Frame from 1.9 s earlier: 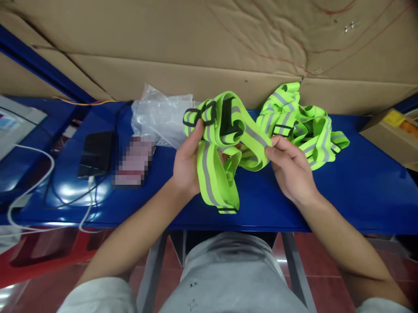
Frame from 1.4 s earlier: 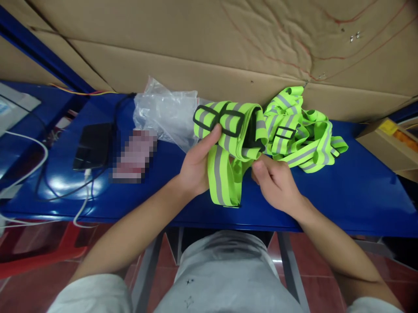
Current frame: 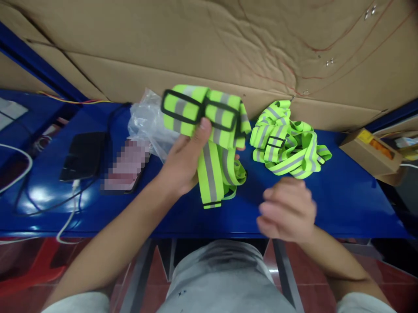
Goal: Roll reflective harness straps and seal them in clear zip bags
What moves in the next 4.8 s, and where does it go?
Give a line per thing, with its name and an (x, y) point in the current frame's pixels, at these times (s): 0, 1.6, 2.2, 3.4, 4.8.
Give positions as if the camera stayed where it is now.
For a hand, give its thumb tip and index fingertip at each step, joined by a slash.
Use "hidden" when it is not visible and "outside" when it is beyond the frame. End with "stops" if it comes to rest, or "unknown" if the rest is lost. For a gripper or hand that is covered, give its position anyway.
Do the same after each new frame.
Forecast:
neon green reflective harness: (212, 135) (240, 178) (248, 176) (262, 173) (248, 173)
left hand: (208, 113)/(231, 132) (251, 198)/(268, 190) (260, 182)/(262, 177) (259, 184)/(267, 193) (256, 184)/(259, 177)
right hand: (247, 211)/(251, 189) (258, 187)/(247, 175) (252, 173)/(256, 156) (270, 171)/(268, 145) (247, 176)/(248, 159)

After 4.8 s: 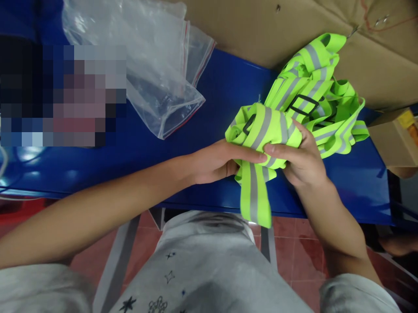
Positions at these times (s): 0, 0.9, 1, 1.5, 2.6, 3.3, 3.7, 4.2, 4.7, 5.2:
neon green reflective harness: (263, 143) (250, 126) (241, 121) (262, 143) (256, 137) (259, 147) (261, 143) (256, 143) (269, 140) (250, 159)
clear zip bag: (162, 96) (162, 96) (162, 96) (162, 96) (162, 96) (162, 96) (162, 96) (185, 108) (217, 138) (208, 124)
right hand: (261, 148)/(264, 125) (259, 151)/(251, 127) (250, 159)/(237, 129) (276, 170)/(292, 101) (291, 155)/(255, 118) (246, 148)/(254, 121) (252, 142)/(251, 128) (254, 140)/(251, 127) (273, 132)/(261, 118) (246, 152)/(238, 141)

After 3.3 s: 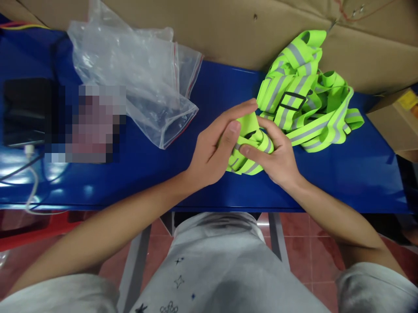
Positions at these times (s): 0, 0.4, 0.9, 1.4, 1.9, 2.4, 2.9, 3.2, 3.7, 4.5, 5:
neon green reflective harness: (248, 146) (249, 142) (248, 143) (259, 138) (244, 158) (241, 158) (285, 121) (272, 134) (257, 154) (253, 158) (253, 156)
clear zip bag: (161, 109) (161, 109) (182, 117) (216, 142) (206, 130) (199, 135) (208, 140) (202, 143) (196, 144) (193, 142) (194, 135)
left hand: (240, 127)/(265, 109) (246, 139)/(271, 95) (186, 137)/(192, 114) (222, 166)/(232, 129) (181, 154)/(188, 141) (173, 151)/(169, 152) (224, 177)/(248, 129) (222, 179)/(243, 129) (231, 175)/(250, 120) (236, 175)/(260, 134) (232, 151)/(281, 139)
right hand: (237, 148)/(243, 122) (242, 141)/(241, 128) (244, 140)/(242, 128) (259, 130)/(250, 118) (238, 152)/(232, 142) (234, 156)/(230, 145) (291, 112)/(286, 98) (271, 127)/(264, 111) (248, 153)/(246, 142) (245, 158)/(245, 146) (249, 143)/(245, 135)

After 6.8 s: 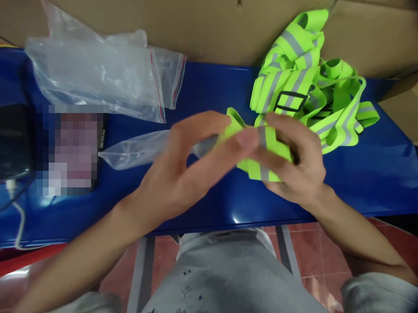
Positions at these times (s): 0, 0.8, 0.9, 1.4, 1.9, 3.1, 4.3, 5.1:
neon green reflective harness: (258, 148) (237, 163) (238, 161) (233, 165) (238, 169) (232, 170) (232, 172) (231, 166)
clear zip bag: (160, 150) (182, 144) (182, 146) (193, 153) (195, 164) (190, 166) (192, 171) (179, 165)
left hand: (226, 164)/(244, 125) (221, 176)/(236, 142) (220, 190)/(232, 136) (222, 179)/(225, 134) (231, 187)/(230, 143) (229, 183)/(238, 138) (237, 182)/(237, 142) (239, 172)/(237, 119)
right hand: (253, 164)/(248, 146) (253, 165)/(225, 154) (251, 164)/(226, 159) (240, 169)/(227, 165) (237, 180)/(225, 186) (229, 201)/(227, 178) (233, 188)/(228, 177) (237, 183)/(224, 169)

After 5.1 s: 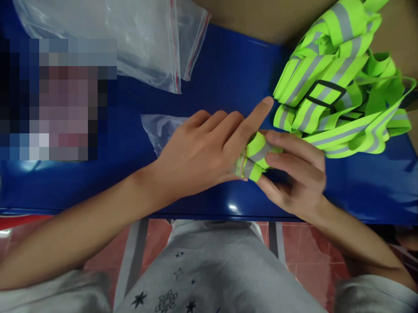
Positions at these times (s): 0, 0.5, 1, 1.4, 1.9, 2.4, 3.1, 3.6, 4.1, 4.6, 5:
neon green reflective harness: (253, 156) (249, 165) (258, 153) (267, 155) (260, 161) (219, 142) (218, 196) (233, 189) (237, 172) stops
clear zip bag: (193, 146) (193, 145) (190, 148) (192, 148) (201, 145) (220, 140) (216, 189) (235, 179) (237, 165) stops
left hand: (259, 164)/(271, 103) (254, 161)/(275, 111) (261, 161)/(283, 106) (277, 168)/(293, 101) (298, 173)/(286, 98) unknown
right hand: (254, 176)/(251, 158) (249, 179)/(239, 182) unknown

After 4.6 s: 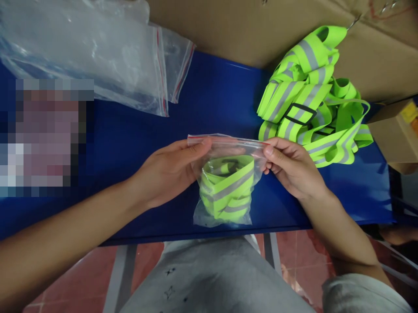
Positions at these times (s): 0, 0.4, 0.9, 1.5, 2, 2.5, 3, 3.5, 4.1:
neon green reflective harness: (227, 189) (226, 191) (227, 195) (229, 202) (229, 206) (230, 213) (230, 221) (231, 231) (229, 239)
clear zip bag: (226, 181) (226, 183) (227, 189) (229, 194) (230, 199) (230, 204) (230, 213) (232, 223) (230, 231)
left hand: (219, 138)/(240, 143) (217, 139)/(238, 144) (236, 178)/(244, 152) (240, 183)/(246, 158) (242, 187)/(247, 160) (240, 192)/(245, 158) (244, 204)/(246, 158) (250, 215)/(248, 161) (256, 227)/(261, 190)
right hand: (262, 149)/(259, 151) (265, 150)/(265, 156) (259, 155)/(263, 162) (251, 162)/(258, 167) (248, 167)/(254, 170) (243, 173)/(247, 175) (243, 183)/(246, 184) (236, 193)/(241, 194) (230, 198)/(233, 197)

